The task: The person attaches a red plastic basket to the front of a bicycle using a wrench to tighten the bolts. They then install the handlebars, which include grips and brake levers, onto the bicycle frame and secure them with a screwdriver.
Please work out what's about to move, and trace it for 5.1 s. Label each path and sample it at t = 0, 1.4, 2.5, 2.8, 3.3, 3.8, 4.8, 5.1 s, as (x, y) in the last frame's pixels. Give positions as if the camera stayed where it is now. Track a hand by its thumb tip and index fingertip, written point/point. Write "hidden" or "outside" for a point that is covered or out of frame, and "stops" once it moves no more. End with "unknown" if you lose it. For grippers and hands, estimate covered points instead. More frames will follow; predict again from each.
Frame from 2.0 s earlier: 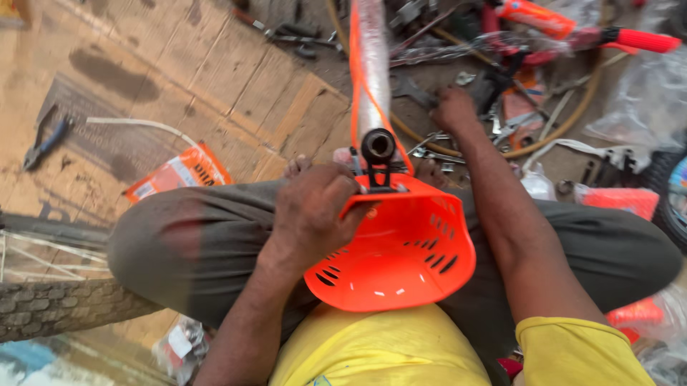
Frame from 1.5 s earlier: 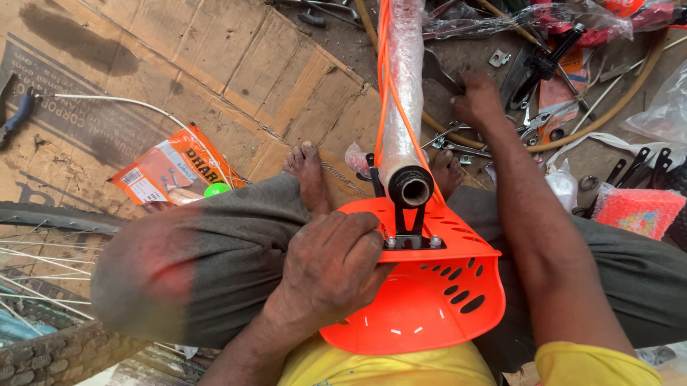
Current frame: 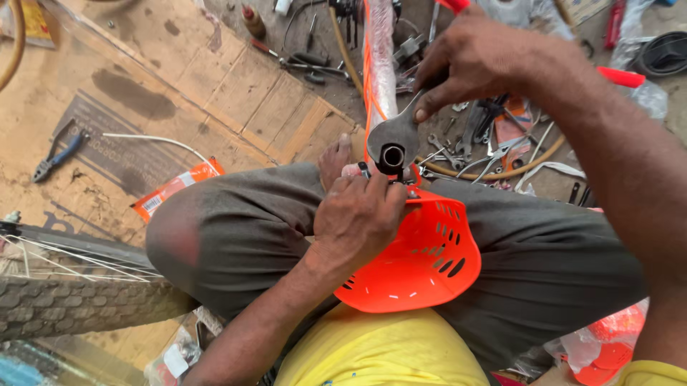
large flat steel wrench: (427, 96) (463, 173) (471, 158) (450, 111) (466, 164) (440, 102) (474, 127) (442, 103)
left hand: (398, 197)/(385, 201) (404, 197)/(384, 197) (401, 194)/(390, 191) (409, 199)/(390, 196) (412, 200)/(390, 192) (399, 196)/(389, 199) (408, 201)/(390, 195) (413, 204)/(398, 185)
right hand: (423, 119)/(422, 91) (450, 178)/(460, 174) (457, 160)/(456, 151) (435, 123)/(432, 105) (448, 167)/(457, 154) (429, 121)/(422, 99) (443, 140)/(449, 118) (431, 121)/(431, 101)

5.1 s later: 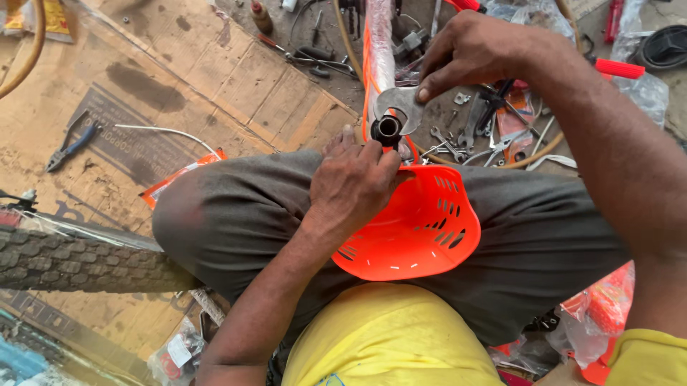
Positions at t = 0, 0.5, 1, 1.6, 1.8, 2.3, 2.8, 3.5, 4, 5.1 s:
large flat steel wrench: (435, 80) (469, 113) (467, 101) (469, 94) (476, 142) (472, 121) (463, 116) (463, 74) (437, 76) (477, 132)
red plastic basket: (408, 225) (409, 222) (410, 224) (410, 222) (407, 223) (386, 228) (386, 228) (406, 225) (412, 228) (407, 232)
left hand: (407, 177)/(392, 159) (407, 174)/(388, 157) (407, 176)/(392, 159) (407, 166)/(387, 157) (405, 171)/(386, 163) (306, 151)/(293, 134) (271, 157)/(264, 149) (397, 174)/(389, 181) (393, 171)/(388, 179) (400, 171)/(391, 173)
right hand: (425, 97)/(425, 80) (435, 125)/(445, 114) (429, 113)/(431, 100) (419, 108)/(429, 95) (431, 141)/(443, 122) (461, 99)/(457, 115) (453, 117)/(443, 105) (427, 108)/(422, 89) (409, 105)/(403, 86) (442, 145)/(447, 116)

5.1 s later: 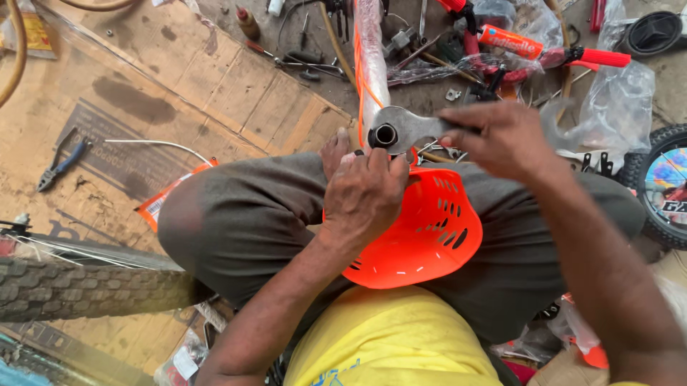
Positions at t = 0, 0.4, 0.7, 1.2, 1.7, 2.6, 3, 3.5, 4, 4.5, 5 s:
large flat steel wrench: (472, 127) (470, 139) (473, 136) (480, 166) (463, 94) (453, 82) (464, 94) (471, 108) (471, 102) (472, 110) (470, 124)
left hand: (398, 168)/(390, 171) (414, 168)/(388, 168) (417, 172)/(391, 167) (409, 169)/(392, 171) (415, 174)/(395, 172) (413, 166)/(391, 175) (414, 169)/(388, 176) (406, 162)/(397, 163) (409, 171)/(396, 165) (407, 170)/(394, 170) (416, 161)/(391, 167)
right hand: (438, 141)/(441, 112) (438, 144)/(444, 116) (449, 141)/(454, 117) (451, 163)/(455, 142) (437, 102)/(438, 97) (439, 123)/(424, 87) (431, 130)/(430, 95) (431, 134)/(441, 103) (434, 130)/(439, 99) (432, 135)/(439, 103) (424, 140)/(441, 113)

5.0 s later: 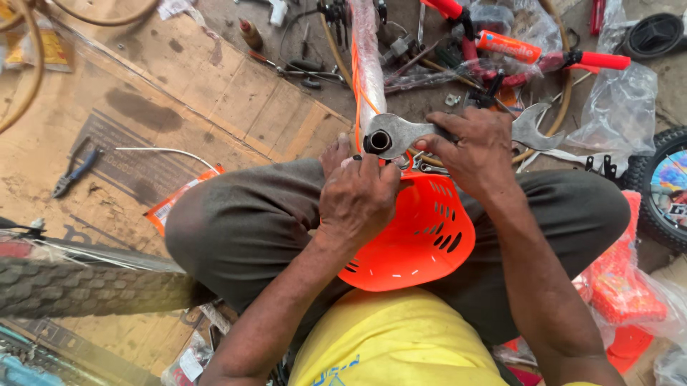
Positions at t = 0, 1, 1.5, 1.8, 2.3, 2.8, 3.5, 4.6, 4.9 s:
large flat steel wrench: (462, 132) hidden hidden hidden (473, 107) stops
red plastic basket: (406, 233) (391, 190) (390, 223) (399, 175) (325, 74) (274, 101) (418, 72) (419, 163) (403, 163)
plastic-wrapped orange bicycle frame: (367, 62) (365, 78) (364, 63) (372, 3) outside outside outside outside outside
left hand: (407, 171)/(382, 177) (308, 106)/(317, 121) (356, 155)/(360, 165) (347, 141)/(352, 152) (332, 98)/(342, 108) (327, 89)/(343, 94) (350, 109)/(357, 120) (351, 116)/(355, 136) (360, 116)/(361, 133)
right hand: (417, 148)/(434, 121) (418, 160)/(417, 139) (431, 187)/(414, 155) (486, 107)/(457, 93) (389, 139)/(385, 121) (423, 130)/(409, 142) (427, 79)/(405, 95) (427, 121)/(419, 128) (417, 122)/(410, 126)

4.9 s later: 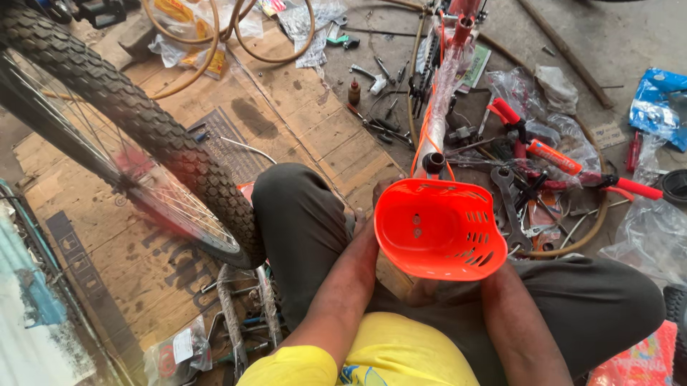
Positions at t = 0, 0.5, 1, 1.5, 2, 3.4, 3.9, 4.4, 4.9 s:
plastic-wrapped orange bicycle frame: (444, 86) (442, 93) (436, 78) (437, 82) (463, 77) (480, 78) (462, 89) (459, 96) (456, 91)
handlebar with red grips and brake levers: (545, 177) (545, 177) (545, 177) (545, 177) (545, 160) (585, 146) (658, 93) (589, 133) (556, 127)
left hand: (413, 183)/(409, 198) (408, 171)/(402, 182) (445, 164)/(448, 160) (452, 175)/(456, 161) (456, 162)/(453, 164) (461, 153)/(454, 160) (461, 149)/(457, 162) (452, 136)/(462, 157) (462, 143)/(444, 112)
right hand: (459, 198)/(452, 202) (458, 206)/(453, 208) (450, 203)/(447, 203) (486, 175)/(483, 162) (515, 182)/(523, 176) (547, 173)/(551, 174) (593, 117)/(599, 101) (567, 108)/(561, 100) (568, 114)/(562, 107)

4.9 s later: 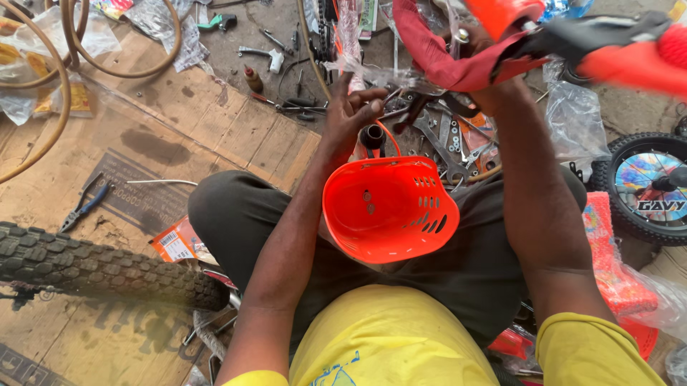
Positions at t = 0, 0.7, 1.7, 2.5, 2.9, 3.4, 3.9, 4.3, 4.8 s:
red plastic basket: (390, 209) (390, 210) (379, 231) stops
plastic-wrapped orange bicycle frame: (349, 48) (351, 56) (315, 30) stops
handlebar with red grips and brake levers: (467, 70) (481, 91) (394, 88) (396, 101) (417, 68) (391, 93) (388, 99) stops
left hand: (378, 103)/(350, 66) (372, 105)/(379, 106) (301, 70)/(309, 64) (303, 73)/(310, 73) (261, 68)/(284, 71) (236, 67)/(271, 73) (237, 81)/(262, 83) (239, 78)/(266, 88) (212, 76)/(261, 90)
right hand: (477, 37)/(469, 28) (473, 39)/(467, 23) (384, 104)/(383, 87) (469, 126)/(479, 145) (377, 115)/(382, 99) (385, 100)/(387, 116) (405, 97)/(405, 112) (395, 104)/(396, 116) (396, 110)/(397, 122)

